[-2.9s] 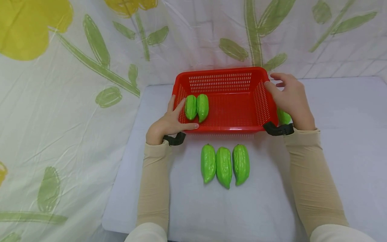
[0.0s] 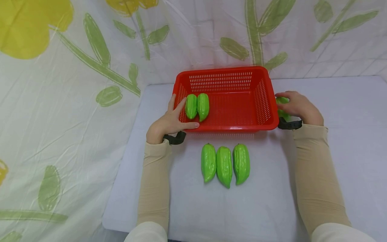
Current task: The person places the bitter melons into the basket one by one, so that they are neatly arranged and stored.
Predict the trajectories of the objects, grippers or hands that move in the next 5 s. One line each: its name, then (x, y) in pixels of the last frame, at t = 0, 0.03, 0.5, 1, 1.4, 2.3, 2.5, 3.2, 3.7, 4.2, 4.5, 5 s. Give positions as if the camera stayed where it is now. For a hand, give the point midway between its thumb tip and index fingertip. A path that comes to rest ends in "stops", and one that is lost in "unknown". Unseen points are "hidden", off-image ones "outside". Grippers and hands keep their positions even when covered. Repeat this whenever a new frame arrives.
green bitter melon: (283, 108) (283, 108) (283, 108) (284, 106) (287, 104) (293, 97) (293, 96) (280, 94) (269, 95) (255, 98) (247, 100) (232, 105)
right hand: (274, 100) (273, 100) (274, 102) (276, 99) (281, 95) (287, 85) (287, 84) (273, 82) (261, 84) (246, 88) (237, 92) (224, 97)

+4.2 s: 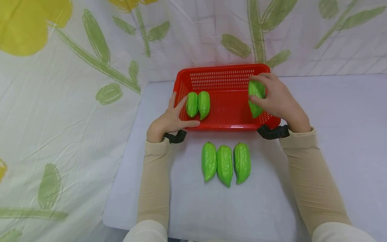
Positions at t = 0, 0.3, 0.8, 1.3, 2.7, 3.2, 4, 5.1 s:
green bitter melon: (256, 97) (248, 99) (233, 104) (227, 101) (216, 101) stops
right hand: (247, 87) (238, 90) (225, 95) (217, 92) (208, 94) (207, 96) (207, 93) (207, 86)

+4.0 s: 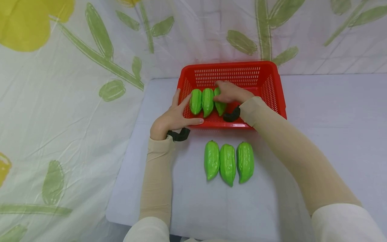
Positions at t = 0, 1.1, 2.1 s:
right hand: (212, 91) (211, 83) (216, 83)

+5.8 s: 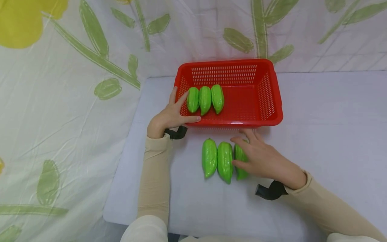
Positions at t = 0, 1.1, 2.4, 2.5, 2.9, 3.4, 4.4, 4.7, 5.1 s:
green bitter melon: (242, 159) (243, 157) (244, 156) (244, 155) (247, 152) (251, 141) (247, 102) (242, 97) (238, 94)
right hand: (230, 152) (233, 153) (233, 152) (233, 151) (235, 147) (241, 135) (238, 95) (232, 90) (228, 87)

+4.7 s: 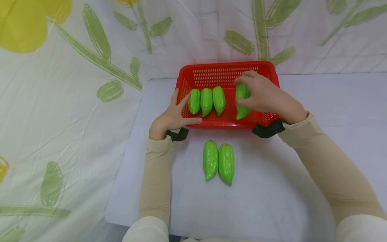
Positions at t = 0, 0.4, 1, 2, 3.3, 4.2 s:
green bitter melon: (243, 99) (239, 96) (234, 96) (230, 100) stops
right hand: (234, 92) (229, 89) (224, 90) (221, 95) (222, 91) (233, 82)

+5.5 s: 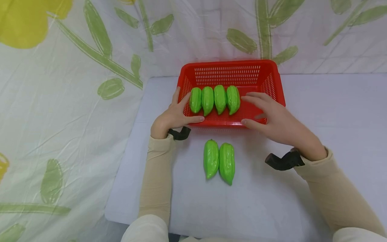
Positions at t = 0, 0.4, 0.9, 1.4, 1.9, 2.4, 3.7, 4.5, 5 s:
green bitter melon: (227, 163) (227, 163) (227, 163) (227, 163) (227, 163) (228, 162) (232, 157) (237, 152) (240, 138)
right hand: (239, 111) (238, 120) (229, 138) (223, 146) (218, 152) (219, 152) (222, 147) (225, 144) (229, 130)

